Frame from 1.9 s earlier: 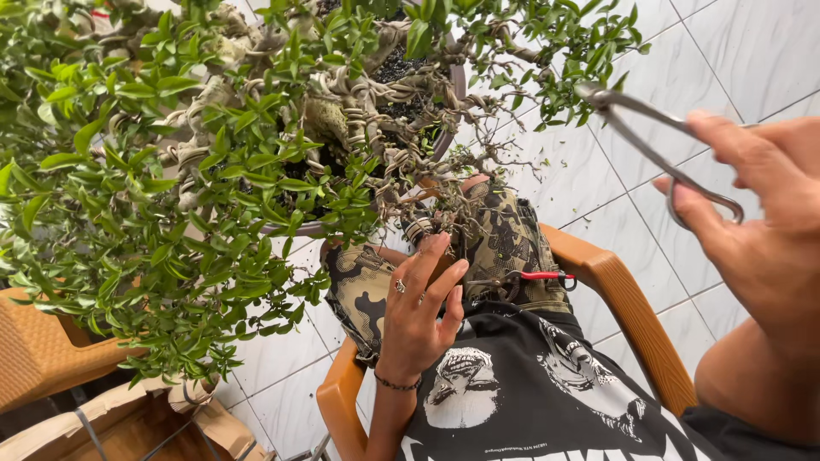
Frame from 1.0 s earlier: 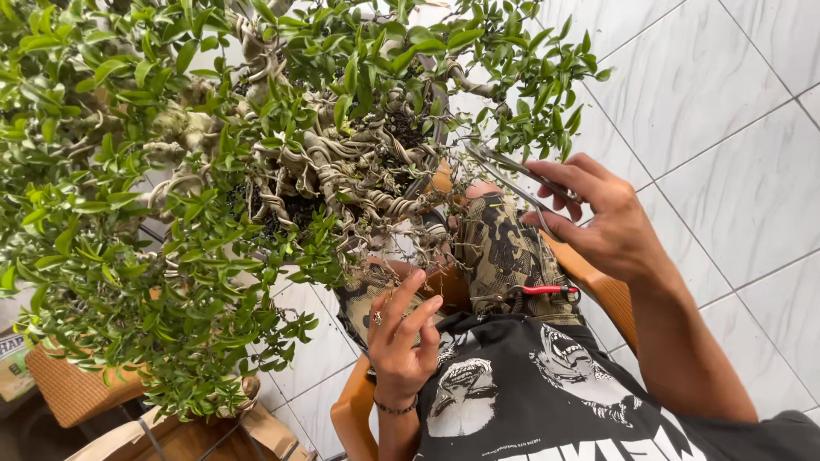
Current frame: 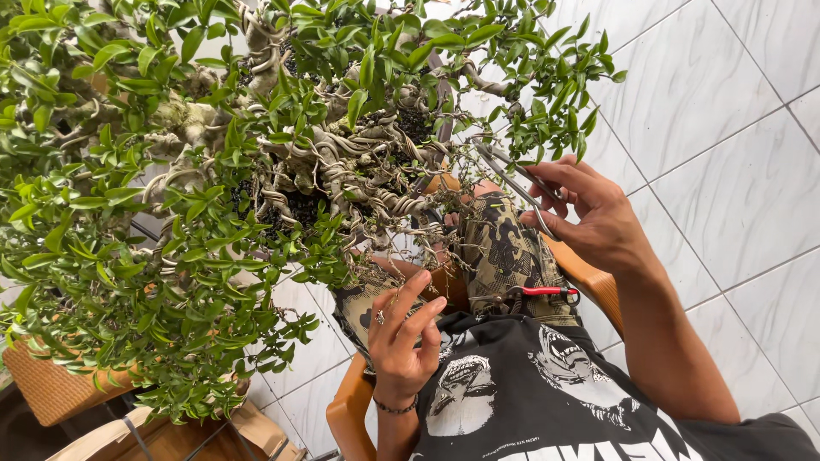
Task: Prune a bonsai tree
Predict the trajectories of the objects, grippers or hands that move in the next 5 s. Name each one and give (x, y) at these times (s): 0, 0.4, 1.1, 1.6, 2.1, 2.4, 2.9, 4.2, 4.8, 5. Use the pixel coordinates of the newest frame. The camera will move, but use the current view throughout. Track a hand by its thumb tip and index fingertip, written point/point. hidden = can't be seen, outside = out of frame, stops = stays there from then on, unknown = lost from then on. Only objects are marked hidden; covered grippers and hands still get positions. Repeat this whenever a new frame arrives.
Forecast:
silver long-handled bonsai cutters: (520, 183) (518, 182) (551, 234) (533, 218) (539, 212) (541, 211) (540, 221) (509, 218) (516, 220) (558, 208)
right hand: (526, 216)/(524, 171) (526, 216)/(525, 170) (568, 258)/(521, 241) (550, 233)/(507, 227) (553, 220)/(505, 226) (556, 216)/(514, 222) (551, 242)/(525, 238) (521, 237)/(490, 223) (520, 251)/(508, 235) (567, 258)/(537, 213)

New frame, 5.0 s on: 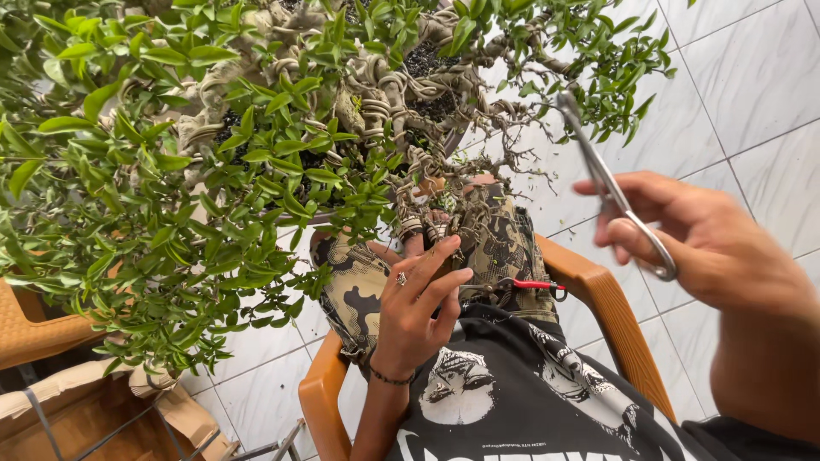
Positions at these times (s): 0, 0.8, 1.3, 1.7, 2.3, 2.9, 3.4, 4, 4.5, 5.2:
silver long-handled bonsai cutters: (607, 186) (603, 98) (604, 86) (601, 81) (542, 107) (567, 103) (558, 89) (533, 67) (595, 36) (583, 76)
right hand: (613, 232)/(579, 191) (633, 139)/(607, 51) (646, 121)/(600, 37) (640, 107)/(602, 46) (589, 123)/(640, 156) (643, 82)/(667, 91) (667, 73)/(677, 100) (625, 38)/(535, 6) (638, 30)/(538, 29) (609, 45)/(554, 78)

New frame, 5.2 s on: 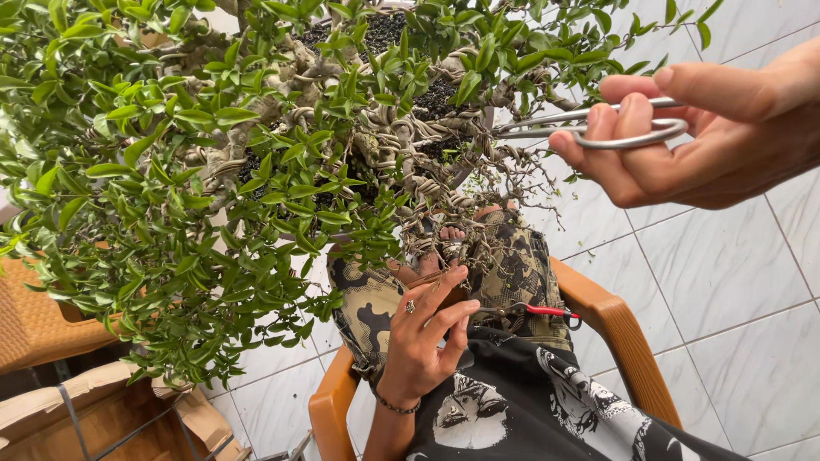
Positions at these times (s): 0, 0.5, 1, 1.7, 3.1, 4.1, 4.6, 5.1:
silver long-handled bonsai cutters: (587, 124) (606, 73) (612, 88) (573, 98) (576, 295) (513, 248) (505, 238) (502, 243)
right hand: (613, 94)/(558, 125) (639, 58)/(582, 74) (680, 98)/(569, 113) (634, 89)/(522, 102) (576, 330)/(549, 287) (521, 262)/(482, 252) (510, 245)/(476, 230) (503, 253)/(484, 245)

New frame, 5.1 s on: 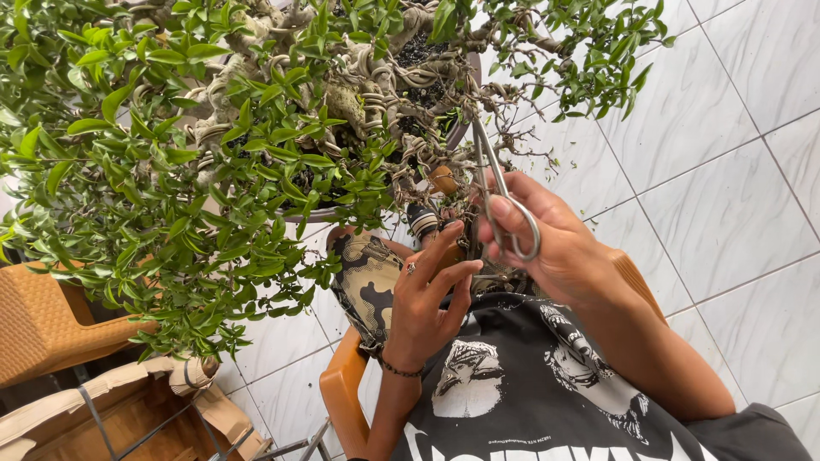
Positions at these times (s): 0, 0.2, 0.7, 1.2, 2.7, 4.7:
silver long-handled bonsai cutters: (497, 190) (516, 197) (505, 154) (530, 218) (624, 86) (588, 31)
right hand: (499, 198)/(480, 196) (513, 216)/(506, 203) (501, 183)/(511, 167) (531, 241)/(516, 224) (649, 124)/(609, 76) (588, 62)/(559, 42)

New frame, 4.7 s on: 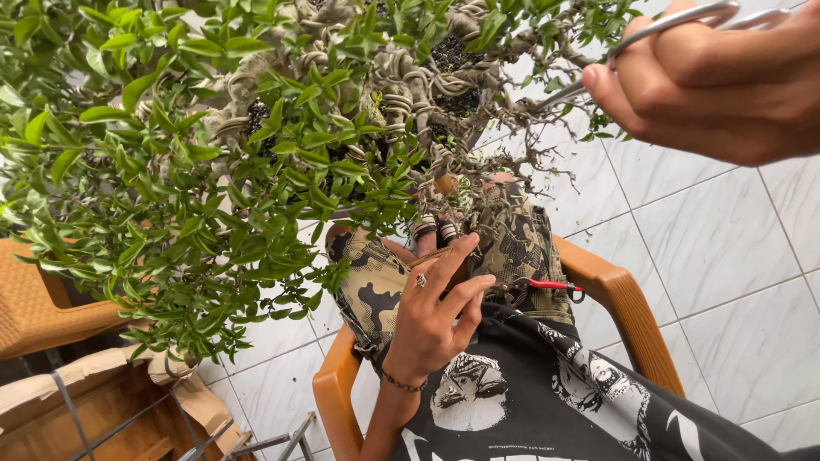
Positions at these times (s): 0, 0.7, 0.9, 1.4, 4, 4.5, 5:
silver long-handled bonsai cutters: (634, 51) (663, 56) (639, 52) (584, 68) hidden hidden (611, 89)
left hand: (476, 290)/(489, 279) (520, 217)/(516, 179) (512, 214)/(516, 181) (501, 214)/(506, 183) (500, 205)/(506, 177) (503, 203)/(510, 176) (506, 210)/(513, 184)
right hand: (632, 83)/(602, 59) (766, 69)/(656, 37) (650, 73)/(577, 57) (626, 107)/(547, 51) unknown

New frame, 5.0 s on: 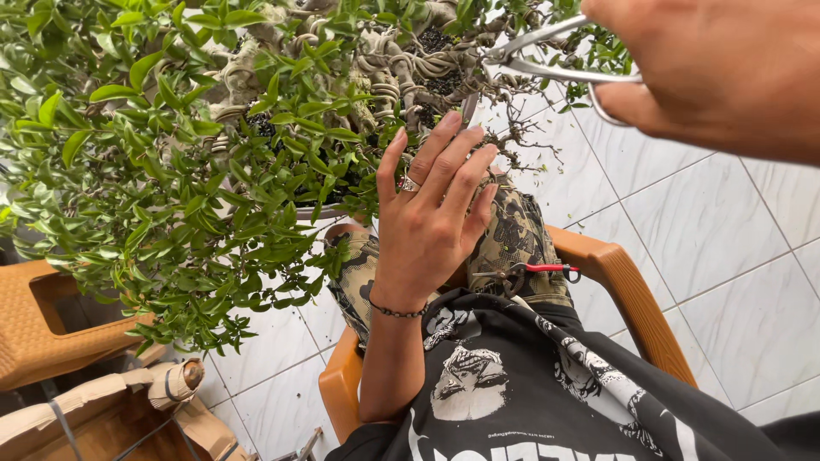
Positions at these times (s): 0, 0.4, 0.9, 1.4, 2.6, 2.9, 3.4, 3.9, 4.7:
silver long-handled bonsai cutters: (577, 61) (581, 63) (579, 61) (575, 66) (569, 108) (576, 100) (581, 87) (590, 72) (642, 218)
left hand: (490, 178)/(494, 152) (494, 179)/(497, 151) (491, 176)/(496, 147) (488, 177)/(497, 145) (491, 181)/(496, 152) (490, 181)/(493, 153) (492, 179)/(494, 150) (492, 178)/(492, 148) (498, 187)/(500, 173)
right hand: (598, 97)/(615, 36) (599, 96)/(644, 42) (591, 107)/(625, 31) (587, 113)/(622, 39) (577, 148)/(591, 85) (589, 132)/(585, 85) (589, 110)/(580, 92) (622, 88)/(602, 70) (627, 253)/(626, 219)

